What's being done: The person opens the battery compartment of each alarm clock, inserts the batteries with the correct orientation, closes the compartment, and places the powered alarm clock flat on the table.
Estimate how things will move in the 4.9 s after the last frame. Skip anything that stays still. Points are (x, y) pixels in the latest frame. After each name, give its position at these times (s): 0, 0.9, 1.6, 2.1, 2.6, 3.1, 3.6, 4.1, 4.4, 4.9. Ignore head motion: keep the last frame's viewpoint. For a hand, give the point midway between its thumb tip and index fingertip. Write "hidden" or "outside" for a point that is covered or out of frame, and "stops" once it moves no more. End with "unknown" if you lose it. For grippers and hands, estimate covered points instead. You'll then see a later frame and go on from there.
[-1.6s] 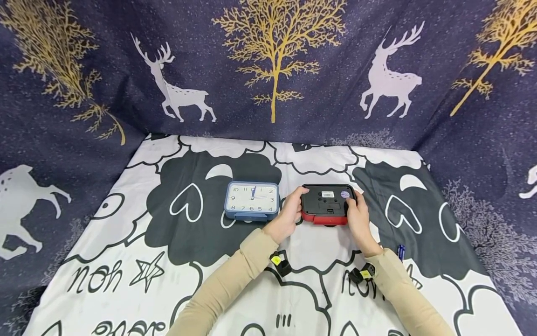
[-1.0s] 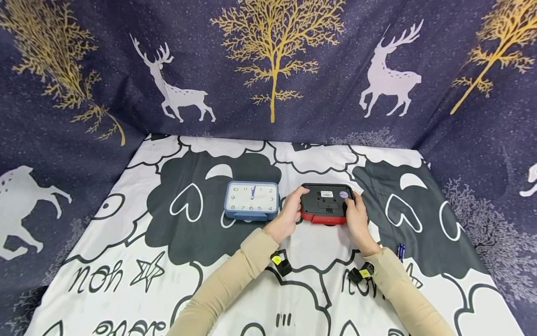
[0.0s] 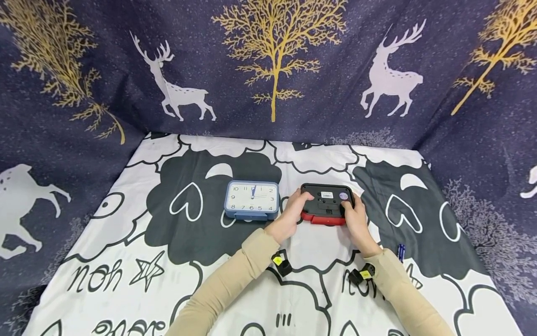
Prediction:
left hand: (305, 193) (312, 197) (317, 198) stops
right hand: (348, 197) (339, 199) (325, 201) (324, 201) (325, 201) (326, 203) (327, 207) (327, 206) (328, 209) (331, 209)

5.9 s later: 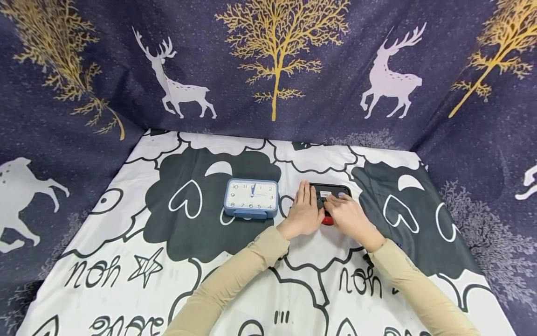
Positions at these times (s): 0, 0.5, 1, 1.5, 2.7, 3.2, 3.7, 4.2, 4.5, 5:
black battery cover: hidden hidden hidden hidden (329, 208) (330, 203) (332, 204) (333, 205) (338, 207) (346, 210)
right hand: (332, 209) (331, 209) (333, 209) (328, 205) (327, 205) (335, 202) (341, 207) (340, 207) (344, 209) (352, 215)

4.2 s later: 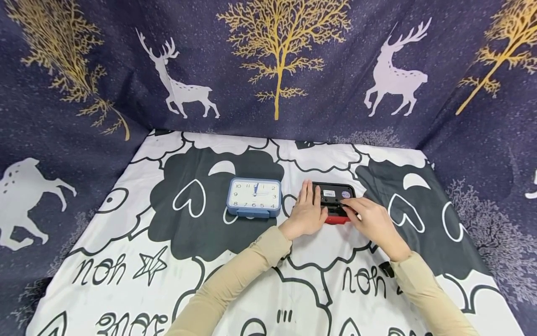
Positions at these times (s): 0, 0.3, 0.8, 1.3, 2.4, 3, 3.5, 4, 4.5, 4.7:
black battery cover: (336, 204) (341, 206) (349, 209) (358, 215) (359, 231) stops
right hand: (343, 207) (347, 208) (355, 215) (362, 220) (362, 237) (358, 238) (370, 222) (406, 205) (402, 238) (400, 246)

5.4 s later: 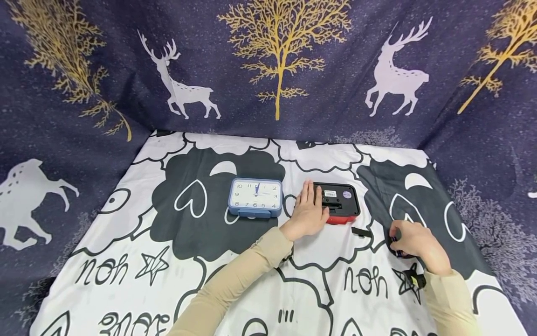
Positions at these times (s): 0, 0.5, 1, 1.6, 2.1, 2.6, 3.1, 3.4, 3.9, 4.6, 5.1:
blue battery: (394, 240) (387, 230) (379, 215) (366, 205) (354, 201) (346, 201) (344, 200) (343, 200) (341, 202) (336, 205) (331, 206)
right hand: (394, 243) (385, 232) (376, 213) (365, 204) (358, 200) (349, 200) (347, 194) (346, 195) (344, 196) (341, 200) (335, 202)

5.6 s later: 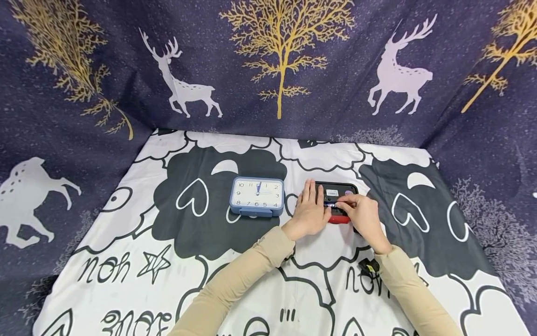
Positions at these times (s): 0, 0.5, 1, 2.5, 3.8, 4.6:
right hand: (337, 203) (340, 201) (342, 202) (343, 204) (352, 221) (361, 236)

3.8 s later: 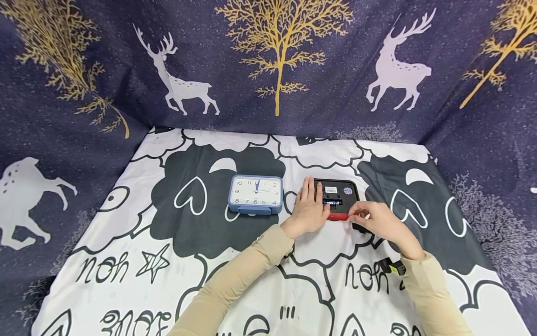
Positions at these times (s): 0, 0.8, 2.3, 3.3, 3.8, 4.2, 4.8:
black battery cover: (361, 228) (362, 227) (334, 232) (330, 232) (334, 217) (337, 210) (333, 207)
right hand: (351, 219) (360, 233) (347, 228) (334, 235) (338, 222) (342, 215) (337, 205)

